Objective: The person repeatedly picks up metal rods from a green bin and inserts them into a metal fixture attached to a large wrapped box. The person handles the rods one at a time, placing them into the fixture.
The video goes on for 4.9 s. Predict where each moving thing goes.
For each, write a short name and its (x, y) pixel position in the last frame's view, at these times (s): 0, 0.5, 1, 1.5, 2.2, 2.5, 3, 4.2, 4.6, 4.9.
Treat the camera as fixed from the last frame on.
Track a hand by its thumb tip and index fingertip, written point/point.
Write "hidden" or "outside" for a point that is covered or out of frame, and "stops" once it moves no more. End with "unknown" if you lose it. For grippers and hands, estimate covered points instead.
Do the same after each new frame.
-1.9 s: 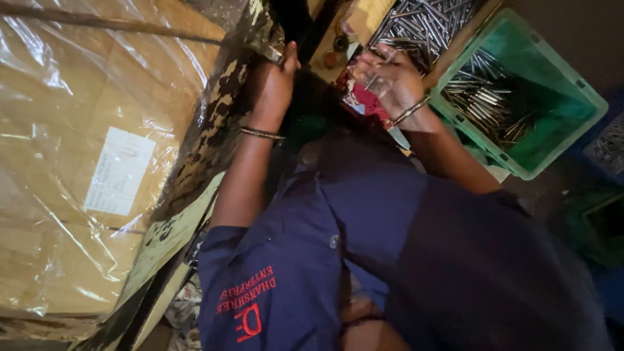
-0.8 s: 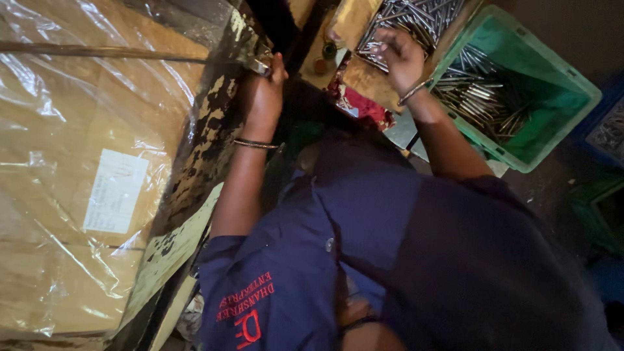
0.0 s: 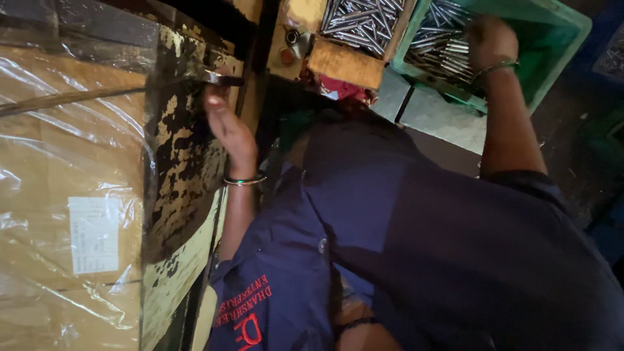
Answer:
metal rod: hidden hidden (454, 15) (380, 7) (320, 29) (306, 42) (292, 48) (304, 27) stops
left hand: (222, 100)/(213, 78) (204, 65)/(239, 73) (204, 67)/(236, 77) (213, 59)/(243, 73) (221, 55)/(249, 67) (218, 45)/(249, 65) (213, 37)/(241, 64) (217, 39)/(243, 62) (219, 49)/(242, 68) (224, 43)/(249, 66)
right hand: (473, 28)/(469, 24) (459, 26)/(465, 20) (456, 4)/(459, 2) outside (317, 5)/(311, 15) (300, 22)/(301, 26) (289, 51)/(298, 43) (292, 34)/(299, 32) (293, 37)/(299, 33) (296, 33)/(302, 23)

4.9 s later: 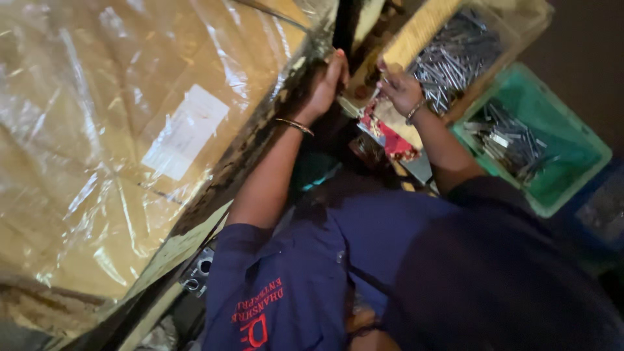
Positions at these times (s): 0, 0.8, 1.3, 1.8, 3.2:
sliding machine cover with plastic-wrapped cardboard top: (122, 98) (122, 98) (122, 98) (107, 97) (49, 261)
metal rod: (386, 80) (384, 78) (384, 79) (381, 83) (341, 89)
left hand: (340, 53)/(342, 82) (342, 44)/(345, 77) (341, 45)/(340, 76) (338, 48)/(336, 78) (227, 197)/(245, 213)
right hand: (375, 81)/(381, 76) (371, 78)/(376, 82) (370, 77)/(377, 84) (368, 81)/(370, 82) (330, 88)/(333, 89)

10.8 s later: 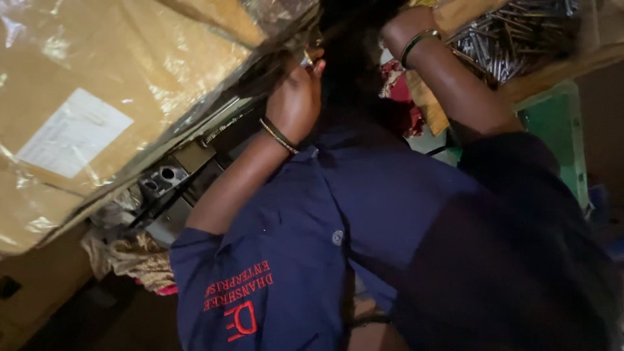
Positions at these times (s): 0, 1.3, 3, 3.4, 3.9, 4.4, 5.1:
sliding machine cover with plastic-wrapped cardboard top: (88, 78) outside stops
metal rod: hidden hidden hidden hidden hidden (495, 103) (446, 47)
left hand: (319, 67)/(310, 56) (359, 23)/(351, 8) (338, 3)/outside outside outside outside (381, 10)/(371, 2)
right hand: (398, 39)/(398, 38) (438, 74)/(439, 45) (515, 117)/(513, 113) (495, 143)/(500, 133) (489, 138)/(489, 134) (510, 95)/(505, 91) (451, 30)/(447, 15)

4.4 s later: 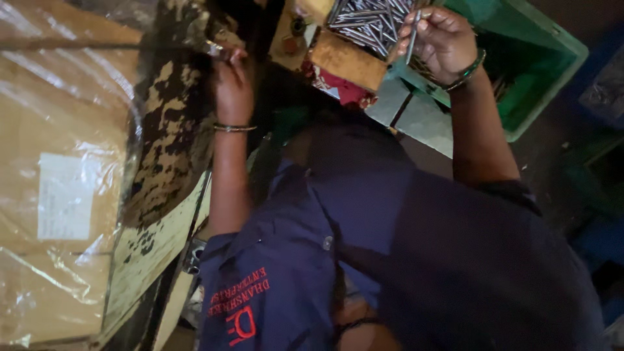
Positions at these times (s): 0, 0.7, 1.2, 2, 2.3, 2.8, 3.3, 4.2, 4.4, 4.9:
metal rod: (412, 37) (341, 25) (327, 11) (318, 6) (315, 6) (317, 10) (313, 14) (306, 17) stops
left hand: (237, 49)/(231, 47) (259, 40)/(252, 40) (268, 24)/(259, 23) outside/(277, 20) outside/(268, 31) outside/(269, 28) outside/(265, 27) outside/(265, 29) outside/(267, 30) outside/(268, 28)
right hand: (419, 22)/(411, 22) (333, 11)/(322, 3) (311, 14)/(306, 15) outside outside (295, 1)/outside (293, 6)/(294, 2) (287, 16)/(291, 8) (288, 16)/(299, 17) (287, 14)/(299, 21)

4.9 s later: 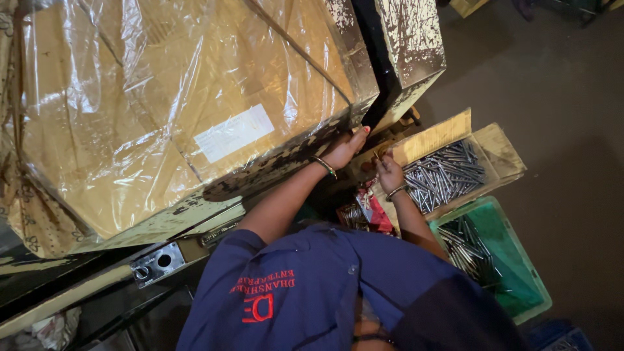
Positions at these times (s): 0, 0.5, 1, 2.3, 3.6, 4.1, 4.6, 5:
sliding machine cover with plastic-wrapped cardboard top: (185, 83) (186, 84) (173, 103) outside outside outside (90, 187) (90, 187)
left hand: (367, 130)/(354, 149) (370, 127)/(362, 146) (360, 140)/(353, 155) (199, 231)/(212, 245) (200, 234)/(211, 239) (198, 226)/(210, 230) (177, 266)/(163, 272) (168, 249)/(161, 251)
right hand: (370, 151)/(375, 159) (370, 155)/(371, 156) (372, 150)/(370, 148) (180, 37)/(176, 45) unknown

